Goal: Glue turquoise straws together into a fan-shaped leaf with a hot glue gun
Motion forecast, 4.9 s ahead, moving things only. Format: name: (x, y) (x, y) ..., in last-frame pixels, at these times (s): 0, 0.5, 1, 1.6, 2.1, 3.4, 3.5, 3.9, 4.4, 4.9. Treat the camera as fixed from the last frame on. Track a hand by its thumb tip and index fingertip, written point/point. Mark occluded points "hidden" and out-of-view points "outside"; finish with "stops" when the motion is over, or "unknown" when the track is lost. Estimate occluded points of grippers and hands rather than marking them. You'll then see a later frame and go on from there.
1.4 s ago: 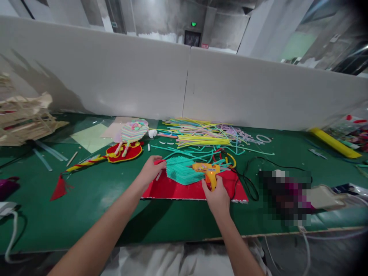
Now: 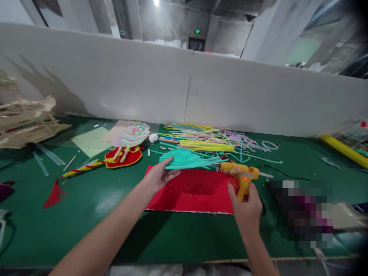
turquoise fan-shaped straw leaf: (185, 159) (188, 165) (187, 165) (187, 165) (187, 165) (185, 165) (185, 165) (186, 166) (183, 170) (183, 177)
yellow hot glue gun: (242, 174) (213, 179) (211, 179) (215, 180) (219, 180) (229, 182) (229, 182) (237, 180) (238, 183) (255, 184)
left hand: (174, 160)/(176, 158) (180, 167)/(180, 164) (180, 168)/(181, 165) (180, 168)/(180, 164) (180, 168)/(181, 165) (179, 167)/(180, 163) (179, 168)/(180, 163) (179, 168)/(180, 164) (173, 171)/(175, 166) (174, 175)/(174, 171)
right hand: (228, 185)/(236, 185) (211, 192)/(216, 187) (211, 192)/(215, 187) (214, 193)/(217, 189) (218, 193)/(220, 191) (225, 194)/(230, 192) (225, 194)/(230, 192) (228, 191)/(239, 188) (236, 194)/(244, 188) (252, 188)/(263, 187)

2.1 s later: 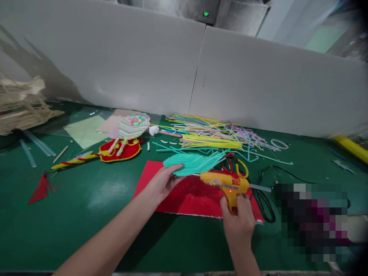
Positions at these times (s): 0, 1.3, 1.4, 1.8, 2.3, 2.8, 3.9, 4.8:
turquoise fan-shaped straw leaf: (190, 163) (189, 164) (189, 164) (190, 164) (186, 169) (186, 176) (183, 177) (180, 178)
yellow hot glue gun: (229, 185) (241, 187) (241, 187) (251, 186) (248, 186) (267, 188) (263, 193) (263, 193)
single turquoise straw: hidden hidden hidden hidden hidden hidden (180, 131) (201, 204)
left hand: (183, 166)/(184, 163) (181, 165)/(183, 161) (181, 166)/(182, 161) (182, 167)/(183, 161) (175, 170)/(177, 163) (175, 174)/(176, 168) (163, 172)/(164, 162) (153, 184)/(157, 183)
right hand: (225, 197)/(228, 195) (233, 199)/(239, 196) (233, 198)/(239, 196) (237, 195)/(248, 192) (243, 196)/(252, 191) (261, 191)/(273, 190) (196, 141)/(194, 141) (219, 208)/(215, 207)

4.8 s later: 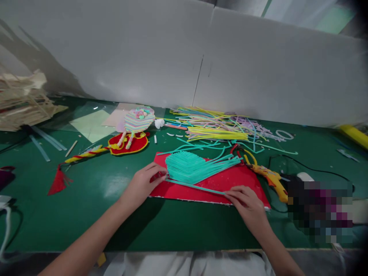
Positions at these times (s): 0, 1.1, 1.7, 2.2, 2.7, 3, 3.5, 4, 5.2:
left hand: (165, 174)/(168, 173) (169, 178)/(172, 179) (167, 178)/(172, 179) (169, 177)/(171, 177) (164, 174)/(168, 173) (188, 208)/(191, 189) (196, 211)/(194, 186) (187, 204)/(181, 179) (191, 205)/(188, 183)
right hand: (228, 194)/(224, 194) (218, 195)/(216, 191) (201, 190)/(200, 189) (201, 189)/(201, 189) (203, 189)/(201, 189) (202, 188)/(201, 189) (202, 189)/(201, 189) (202, 189)/(201, 188) (196, 186)/(195, 187)

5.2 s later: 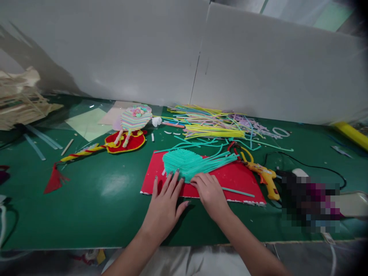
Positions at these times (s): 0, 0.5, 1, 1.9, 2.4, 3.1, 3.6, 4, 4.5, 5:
turquoise fan-shaped straw leaf: (186, 165) (186, 165) (186, 165) (186, 165) (186, 165) (186, 165) (190, 164) (194, 164) (191, 165) (188, 164)
yellow hot glue gun: (266, 176) (266, 176) (266, 176) (266, 176) (266, 176) (266, 176) (266, 176) (265, 173) (283, 168) (216, 159)
single turquoise straw: (208, 186) (208, 186) (208, 187) (209, 177) (206, 171) hidden hidden hidden hidden hidden
left hand: (187, 201)/(185, 180) (187, 201)/(185, 179) (187, 200)/(185, 180) (187, 200)/(185, 181) (187, 201)/(185, 179) (181, 191)/(184, 181) (183, 180)/(184, 179) stops
right hand: (193, 183)/(192, 184) (192, 183)/(191, 183) (192, 185)/(189, 182) (190, 181)/(189, 183) (190, 182)/(188, 183) (201, 179)/(197, 180) (210, 175)/(207, 174) (267, 174)/(273, 179) (282, 175)/(284, 179) (209, 168)/(212, 167)

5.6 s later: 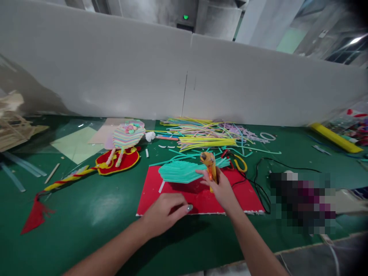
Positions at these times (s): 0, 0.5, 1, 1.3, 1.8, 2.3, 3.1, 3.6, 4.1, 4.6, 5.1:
turquoise fan-shaped straw leaf: (183, 172) (185, 166) (184, 162) (181, 160) (177, 159) stops
yellow hot glue gun: (210, 166) (210, 163) (217, 160) (217, 161) (211, 162) (211, 162) (214, 161) (217, 160) (217, 162) (230, 159) (229, 168)
left hand: (190, 203)/(188, 212) (186, 166)/(187, 169) (186, 161)/(184, 159) (182, 159)/(183, 158) (181, 156)/(179, 155) (180, 156)/(178, 156) stops
right hand: (203, 173)/(202, 168) (205, 169)/(204, 165) (211, 167)/(212, 164) (209, 170)/(212, 164) (207, 173)/(211, 171) (210, 173)/(212, 169) (213, 173)/(214, 170) (216, 171)/(217, 168) (206, 174)/(217, 169) (223, 168)/(222, 168) (226, 173)/(225, 187)

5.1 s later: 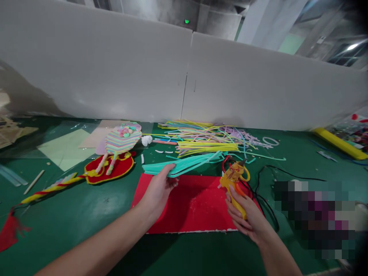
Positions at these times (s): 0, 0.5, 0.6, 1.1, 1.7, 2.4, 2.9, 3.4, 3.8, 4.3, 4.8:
turquoise fan-shaped straw leaf: (175, 167) (176, 167) (176, 167) (178, 169) (178, 169) (178, 169) (178, 170) (179, 170) (179, 171) (177, 184) (173, 188)
yellow hot glue gun: (233, 180) (225, 180) (229, 179) (222, 177) (223, 177) (224, 177) (228, 177) (232, 176) (234, 177) (263, 184) (270, 196)
left hand: (176, 165)/(174, 166) (177, 165)/(175, 166) (178, 165)/(175, 166) (179, 168)/(178, 168) (179, 168)/(178, 168) (179, 168)/(178, 168) (180, 169)/(178, 170) (180, 169)/(179, 171) (181, 170)/(178, 171) (174, 184)/(171, 185) (172, 204)/(168, 213)
right hand: (230, 186)/(229, 201) (220, 189)/(223, 195) (218, 190)/(224, 192) (214, 191)/(226, 181) (218, 192)/(228, 182) (220, 193)/(229, 182) (225, 192)/(233, 182) (229, 191)/(237, 181) (231, 191)/(240, 182) (255, 191)/(270, 187) (199, 199)/(194, 195)

